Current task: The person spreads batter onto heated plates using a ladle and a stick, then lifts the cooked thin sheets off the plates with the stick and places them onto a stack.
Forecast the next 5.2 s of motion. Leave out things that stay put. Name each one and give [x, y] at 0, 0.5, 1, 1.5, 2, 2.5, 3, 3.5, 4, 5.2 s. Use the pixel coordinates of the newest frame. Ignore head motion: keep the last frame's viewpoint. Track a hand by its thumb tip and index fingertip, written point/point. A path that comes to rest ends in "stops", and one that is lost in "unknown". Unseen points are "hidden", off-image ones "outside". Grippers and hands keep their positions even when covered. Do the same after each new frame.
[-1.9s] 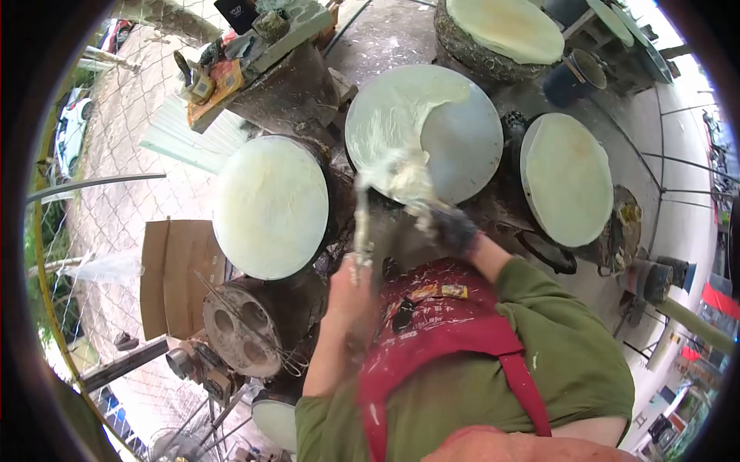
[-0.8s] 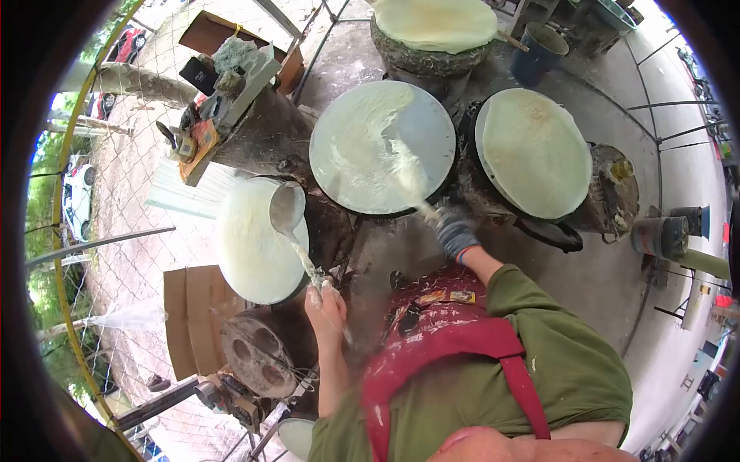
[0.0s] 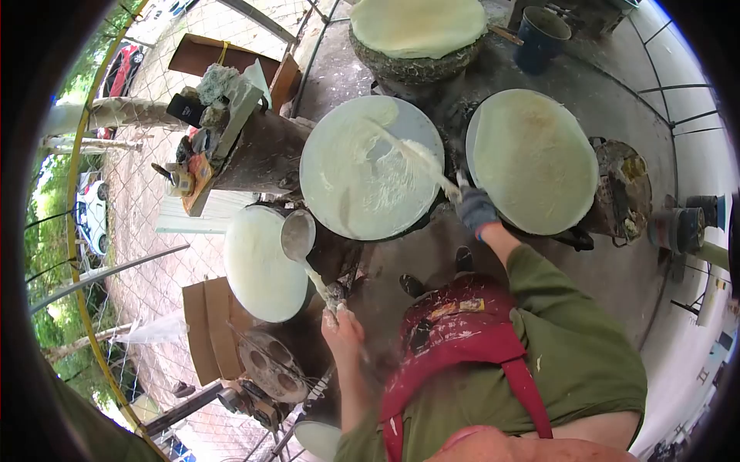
metal ladle: [314, 277] [308, 296] [312, 277] [316, 259] [346, 194] [330, 233] [309, 256] [321, 274] [300, 267] outside
long flat spreading stick: [416, 159] [331, 117] [434, 164] [420, 177] [454, 190] [388, 220] [445, 184] [483, 87] outside [446, 260]
thin round cooked sheet: [534, 162] [534, 162] [534, 162] [534, 162] [534, 162] [534, 162] [534, 162] [543, 135] [504, 0] [414, 21]
left hand: [340, 308]/[347, 306] [335, 323]/[342, 321] [336, 306]/[342, 308] [336, 281]/[345, 281] [351, 204]/[358, 207] [329, 235]/[332, 240] [300, 280]/[317, 279] [313, 300]/[330, 297] [300, 293]/[313, 288] outside/[507, 460]
right hand: [453, 193]/[457, 181] [385, 135]/[388, 118] [452, 189]/[449, 188] [463, 200]/[460, 197] [469, 232]/[470, 217] [417, 247]/[415, 253] [481, 227]/[491, 204] [561, 140]/[555, 123] outside [464, 268]/[453, 255]

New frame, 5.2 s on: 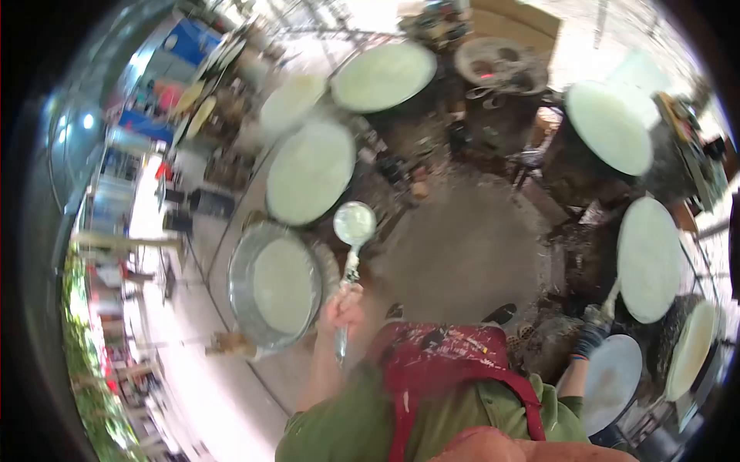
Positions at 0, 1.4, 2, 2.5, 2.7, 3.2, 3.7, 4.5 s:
metal ladle: [351, 263] [248, 347] [207, 283] [504, 418] [580, 445] [618, 414] [648, 364] [638, 347]
long flat spreading stick: [612, 297] [294, 355] [405, 313] [515, 448] [535, 456] [574, 440] [600, 414] [597, 414]
left hand: [341, 285]/[355, 288] [246, 358]/[253, 362] [215, 302]/[227, 308] [485, 412]/[474, 420] [570, 443]/[556, 446] [603, 420]/[605, 412] [635, 360]/[633, 361] [618, 357]/[616, 357]
right hand: [600, 308]/[609, 303] [332, 399]/[335, 389] [407, 375]/[417, 362] [461, 458]/[472, 457] [485, 460]/[492, 460] [550, 436]/[550, 434] [568, 415]/[569, 418] [571, 432]/[575, 430]

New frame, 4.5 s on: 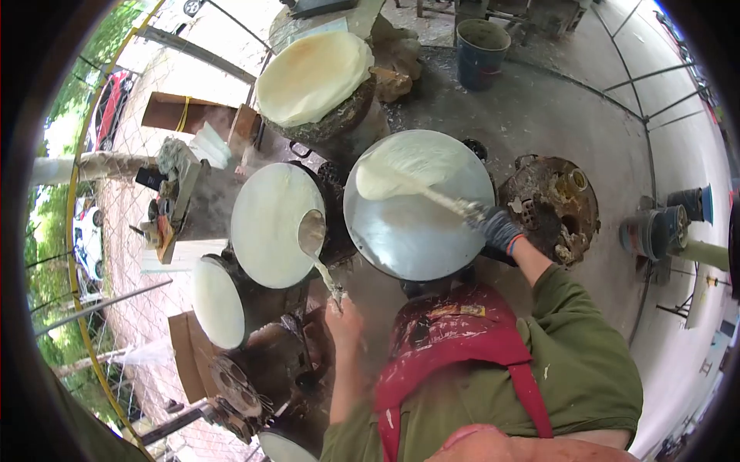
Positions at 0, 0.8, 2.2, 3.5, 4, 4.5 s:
metal ladle: [324, 271] [338, 289] [309, 351] [406, 334] [415, 325] [431, 213]
long flat spreading stick: [434, 195] [435, 189] [408, 241] [459, 191] [507, 214] [498, 223]
left hand: [346, 297]/[348, 296] [356, 308]/[358, 311] [331, 372]/[331, 365] [432, 357]/[435, 352] [440, 345]/[441, 343] [436, 227]/[438, 231]
right hand: [469, 218]/[466, 208] [468, 202]/[458, 190] [413, 283]/[416, 281] [499, 211]/[501, 202] [520, 245]/[514, 239] [519, 255]/[516, 253]

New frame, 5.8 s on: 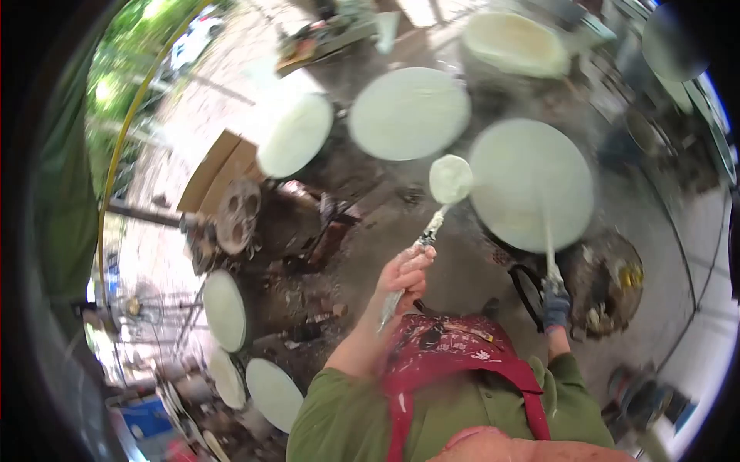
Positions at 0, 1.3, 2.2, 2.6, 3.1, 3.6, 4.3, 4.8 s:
metal ladle: [434, 225] [197, 189] [192, 189] [204, 172] [240, 112] [259, 99] [279, 116] [228, 138]
long flat spreading stick: [549, 243] [313, 95] [240, 131] [260, 30] outside [561, 27] [307, 105] [314, 111]
thin round cooked sheet: [295, 135] [295, 135] [291, 128] [294, 71] [481, 3] [514, 48] [500, 38] [500, 38]
left hand: [410, 250]/[430, 255] [191, 207]/[196, 195] [188, 201]/[194, 196] [197, 185]/[204, 178] [224, 127]/[235, 118] [243, 108]/[254, 105] [275, 133]/[271, 126] [232, 150]/[233, 151]
right hand: [537, 287]/[544, 275] [331, 99]/[335, 91] [255, 141]/[257, 135] [268, 50]/[273, 45] outside [559, 56]/[569, 58] [319, 127]/[326, 123] [313, 138]/[319, 139]

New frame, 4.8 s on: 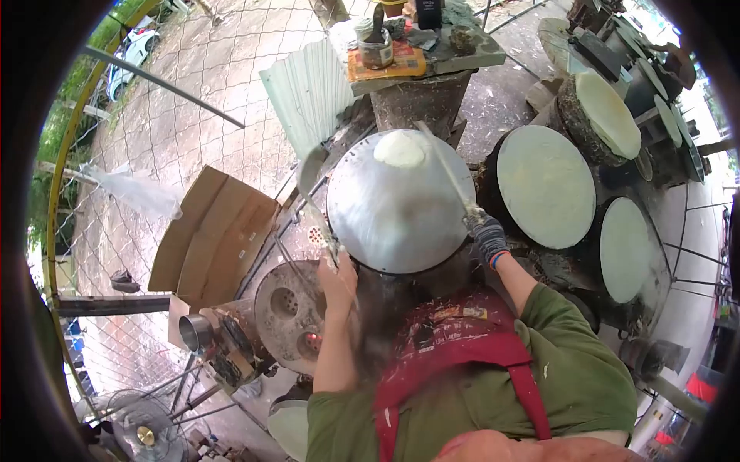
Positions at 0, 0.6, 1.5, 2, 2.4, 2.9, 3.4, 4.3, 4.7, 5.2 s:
metal ladle: [320, 222] [323, 289] [354, 310] [341, 271] [384, 295] [346, 323] [377, 329] [443, 225] [426, 220] [434, 233]
long flat spreading stick: [449, 171] [422, 183] [395, 190] [416, 201] [424, 217] [355, 248] [402, 259] [452, 188] [393, 140] [467, 205]
left hand: [343, 249]/[342, 250] [351, 309]/[346, 307] [382, 326]/[383, 326] [364, 288]/[359, 295] [399, 318]/[393, 320] [381, 358]/[376, 353] [404, 364]/[402, 357] [468, 259]/[464, 255] [448, 248]/[446, 247] [451, 243]/[454, 247]
right hand: [460, 217]/[461, 215] [450, 205]/[449, 202] [443, 177]/[440, 179] [458, 176]/[451, 175] [470, 199]/[460, 196] [398, 282]/[399, 281] [441, 275]/[443, 269] [487, 209]/[488, 208] [445, 164]/[446, 153] [498, 214]/[495, 220]

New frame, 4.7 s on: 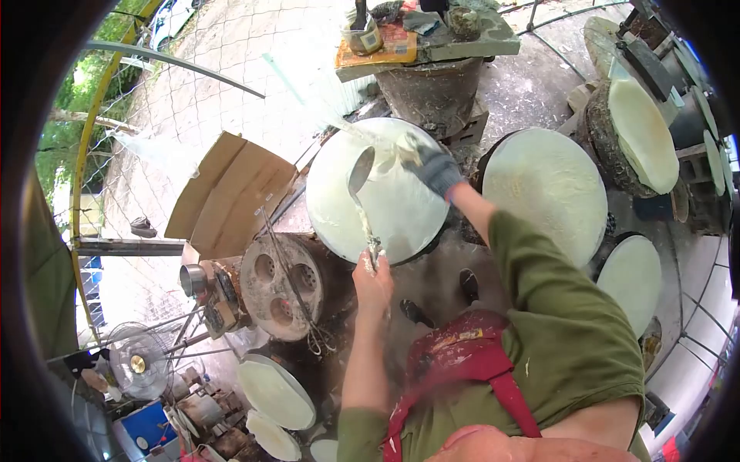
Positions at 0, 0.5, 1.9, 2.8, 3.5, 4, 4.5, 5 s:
metal ladle: [364, 222] [371, 237] [299, 373] outside outside outside outside outside
long flat spreading stick: [358, 133] [431, 210] [428, 229] [234, 375] [201, 452] outside outside outside
thin round cooked sheet: [276, 392] [276, 392] [276, 392] [278, 390] [239, 425] [264, 444] [275, 439] [275, 439]
left hand: [381, 255]/[381, 253] [388, 250]/[390, 255] [307, 388]/[318, 387] outside outside outside outside outside
right hand: [411, 163]/[419, 150] [465, 226]/[462, 231] [457, 276]/[456, 264] [257, 379]/[251, 361] [213, 450]/[210, 446] [276, 461]/[275, 461] [301, 457]/[295, 457] outside

